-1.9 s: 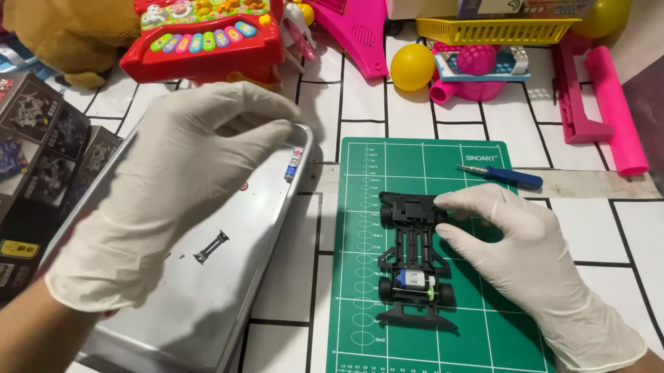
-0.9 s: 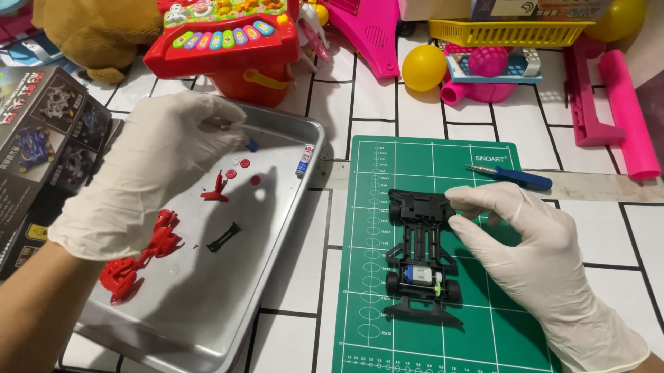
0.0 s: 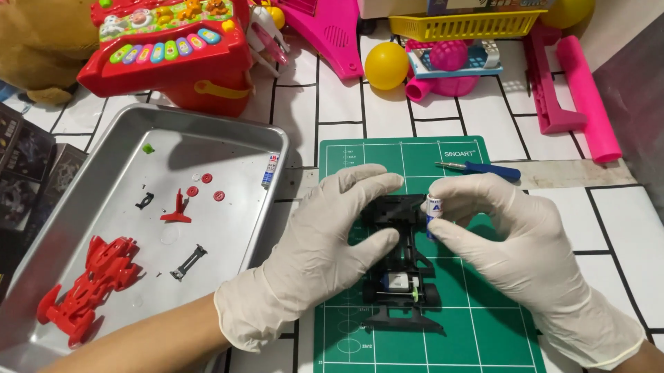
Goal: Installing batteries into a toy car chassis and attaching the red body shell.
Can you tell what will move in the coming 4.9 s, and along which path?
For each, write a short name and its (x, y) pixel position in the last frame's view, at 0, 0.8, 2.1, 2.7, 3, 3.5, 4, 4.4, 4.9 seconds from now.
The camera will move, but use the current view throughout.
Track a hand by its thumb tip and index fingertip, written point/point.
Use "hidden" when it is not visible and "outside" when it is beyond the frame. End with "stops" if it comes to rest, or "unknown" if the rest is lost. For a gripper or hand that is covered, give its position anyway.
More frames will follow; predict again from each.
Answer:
black toy car chassis: (403, 261) (401, 254) (398, 254) stops
blue and white AA battery: (433, 214) (421, 230) (399, 231) (397, 231) (397, 238) (398, 235) (399, 233) (398, 231) (398, 238)
left hand: (391, 238)/(399, 184) (389, 330)/(401, 260) (391, 325)/(398, 263) (393, 335)/(394, 239) (393, 335)/(394, 234) (391, 336)/(393, 233) (252, 151)/(281, 163) (259, 187)/(287, 159) (259, 183)/(269, 180)
right hand: (431, 225)/(433, 196) (427, 241)/(419, 231) (413, 258)/(403, 247) (406, 261)/(398, 247) (418, 257)/(399, 245) (408, 263)/(395, 245) (408, 266)/(393, 252) (409, 255)/(395, 244) (420, 234)/(408, 225)

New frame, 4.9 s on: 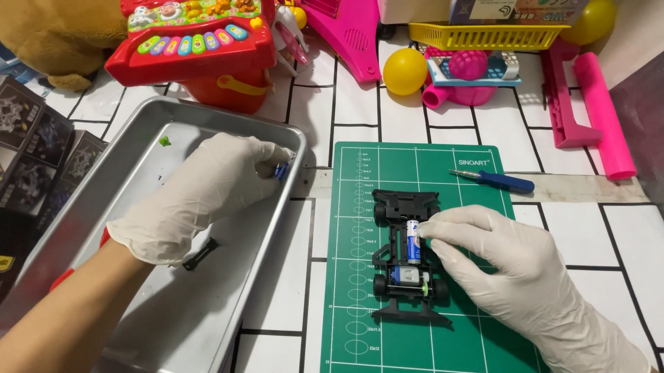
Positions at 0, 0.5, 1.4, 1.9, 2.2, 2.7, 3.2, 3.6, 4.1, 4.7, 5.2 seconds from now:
blue and white AA battery: (413, 241) (413, 241) hidden hidden hidden hidden hidden hidden hidden (412, 243) (428, 252)
blue and white AA battery: (282, 168) (287, 164) (435, 243) (407, 236) (382, 232) (376, 231) (373, 236) (376, 244) (382, 246) (388, 243) (426, 256)
left hand: (274, 180)/(284, 177) (262, 182)/(281, 177) (430, 240)/(414, 216) (393, 327)/(393, 214) (394, 308)/(394, 224) (392, 297)/(394, 219) (390, 299)/(391, 212) (392, 303)/(390, 219) (389, 300)/(389, 214) (397, 302)/(391, 207) (404, 308)/(387, 184)
right hand: (436, 240)/(425, 230) (437, 239)/(427, 229) (419, 257)/(418, 203) (414, 242)/(409, 206) (405, 244)/(400, 209) (402, 242)/(395, 208) (402, 243)/(392, 210) (402, 246)/(391, 217) (405, 246)/(397, 218) (430, 223)/(428, 169) (449, 194)/(441, 183)

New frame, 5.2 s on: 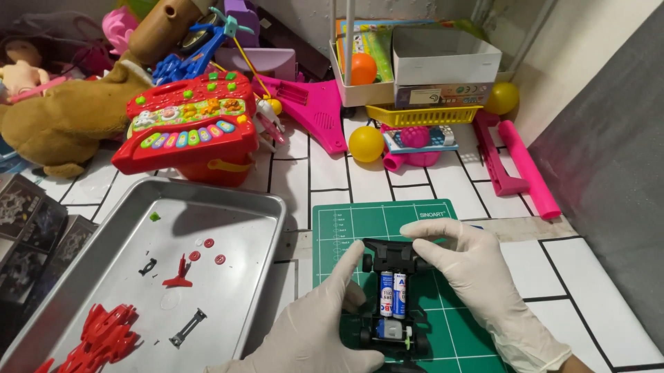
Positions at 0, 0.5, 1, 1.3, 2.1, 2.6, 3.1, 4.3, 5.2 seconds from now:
black toy car chassis: (393, 307) (388, 323) (379, 311) (378, 307) (378, 313) (384, 316) (383, 322) (374, 315) (380, 316)
blue and white AA battery: (399, 295) (394, 319) (385, 309) (385, 310) (384, 316) (392, 318) (390, 314) (381, 310) (387, 310)
blue and white AA battery: (386, 294) (378, 318) (370, 308) (370, 309) (369, 314) (376, 316) (375, 312) (367, 309) (372, 311)
left hand: (385, 351)/(359, 238) (397, 339)/(396, 330) (387, 330)/(382, 325) (386, 328)/(381, 322) (387, 334)/(387, 320) (397, 354)/(393, 306) (391, 363)/(386, 305) (386, 333)/(381, 322) (389, 367)/(387, 333)
right hand: (413, 242)/(405, 234) (417, 269)/(416, 253) (404, 268)/(382, 249) (400, 277)/(384, 261) (398, 282)/(384, 266) (406, 265)/(395, 262) (407, 264)/(393, 264) (387, 294)/(382, 255) (371, 326)/(383, 280)

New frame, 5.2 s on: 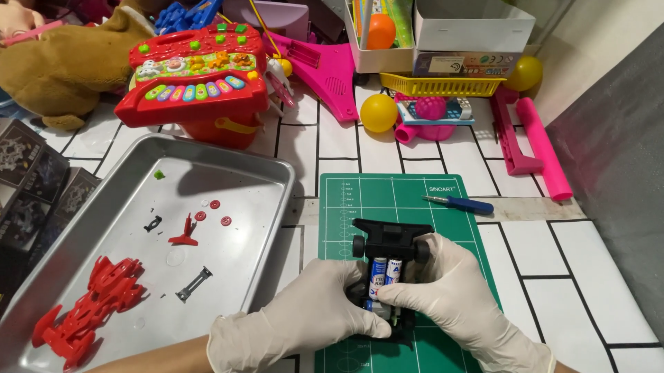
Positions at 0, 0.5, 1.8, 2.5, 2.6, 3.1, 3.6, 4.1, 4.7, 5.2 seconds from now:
black toy car chassis: (385, 284) (400, 261) (409, 247) (412, 242) (412, 243) (412, 243) (412, 242) (409, 240) (381, 255) (377, 251)
blue and white AA battery: (392, 279) (408, 255) (418, 240) (420, 237) (420, 238) (421, 238) (420, 239) (417, 236) (388, 250) (385, 246)
blue and white AA battery: (378, 279) (394, 255) (405, 238) (405, 233) (405, 235) (406, 234) (406, 236) (402, 233) (374, 249) (370, 244)
left hand: (393, 331)/(391, 300) (391, 311)/(396, 286) (382, 296)/(379, 269) (379, 290)/(378, 264) (381, 291)/(377, 266) (379, 289)/(375, 260) (378, 286)/(380, 265) (378, 281)/(373, 261) (386, 285)/(381, 266) (385, 281)/(375, 263)
right hand: (375, 293)/(389, 250) (393, 266)/(403, 221) (410, 254)/(416, 208) (410, 286)/(412, 197) (411, 286)/(414, 199) (413, 284)/(417, 195) (413, 287)/(415, 201) (410, 286)/(412, 202) (396, 295)/(390, 212) (409, 294)/(397, 229)

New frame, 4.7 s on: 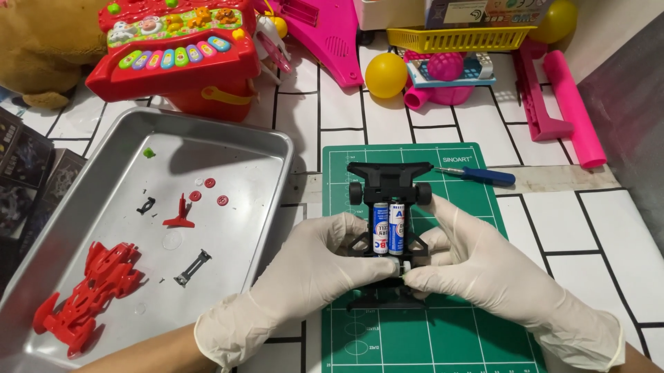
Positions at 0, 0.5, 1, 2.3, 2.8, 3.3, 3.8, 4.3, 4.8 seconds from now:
black toy car chassis: (389, 234) (385, 230) (382, 227) (381, 226) (380, 224) (382, 225) (388, 230) stops
blue and white AA battery: (396, 229) (393, 223) (390, 220) (389, 217) (388, 216) (390, 218) (396, 224) stops
blue and white AA battery: (381, 228) (377, 223) (374, 219) (373, 218) (372, 216) (374, 218) (381, 224) stops
left hand: (395, 267)/(389, 246) (393, 263)/(382, 243) (391, 260)/(385, 233) (389, 257)/(382, 236) (387, 255)/(381, 232) (389, 258)/(381, 233) (393, 263)/(377, 246) (394, 263)/(385, 242) (393, 264)/(385, 242)
right hand: (406, 277)/(399, 187) (420, 275)/(406, 205) (418, 276)/(406, 205) (428, 241)/(408, 214) (424, 243)/(407, 215) (417, 258)/(402, 209) (398, 268)/(387, 212) (408, 253)/(398, 204) (404, 257)/(393, 205)

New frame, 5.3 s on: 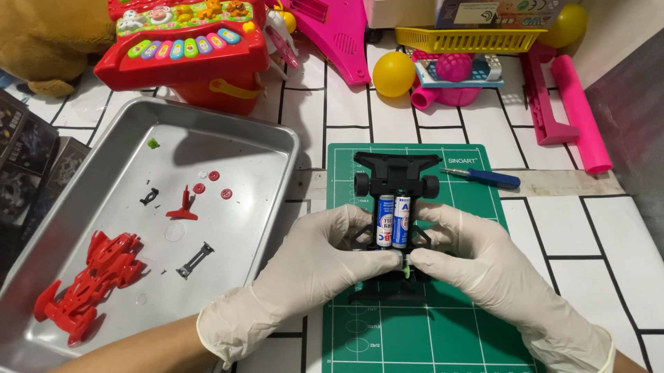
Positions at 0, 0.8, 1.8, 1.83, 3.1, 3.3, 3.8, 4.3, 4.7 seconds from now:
black toy car chassis: (393, 227) (394, 238) (398, 244) (397, 244) (393, 235) (392, 237) (393, 245) (389, 255) (394, 253)
blue and white AA battery: (402, 222) (402, 232) (406, 238) (405, 237) (401, 228) (400, 230) (401, 240) (397, 249) (402, 248)
blue and white AA battery: (385, 221) (386, 231) (390, 237) (389, 237) (384, 228) (384, 230) (385, 238) (381, 249) (386, 247)
left hand: (399, 261)/(390, 240) (401, 271)/(389, 252) (405, 280)/(397, 258) (404, 278)/(397, 257) (400, 270)/(394, 248) (399, 270)/(394, 249) (400, 279)/(385, 260) (398, 295)/(389, 255) (407, 275)/(401, 255)
right hand: (414, 256)/(401, 207) (425, 282)/(410, 216) (423, 281)/(406, 221) (422, 280)/(404, 221) (439, 262)/(419, 218) (433, 257)/(413, 212) (424, 260)/(415, 229) (405, 267)/(394, 240) (393, 274)/(399, 255)

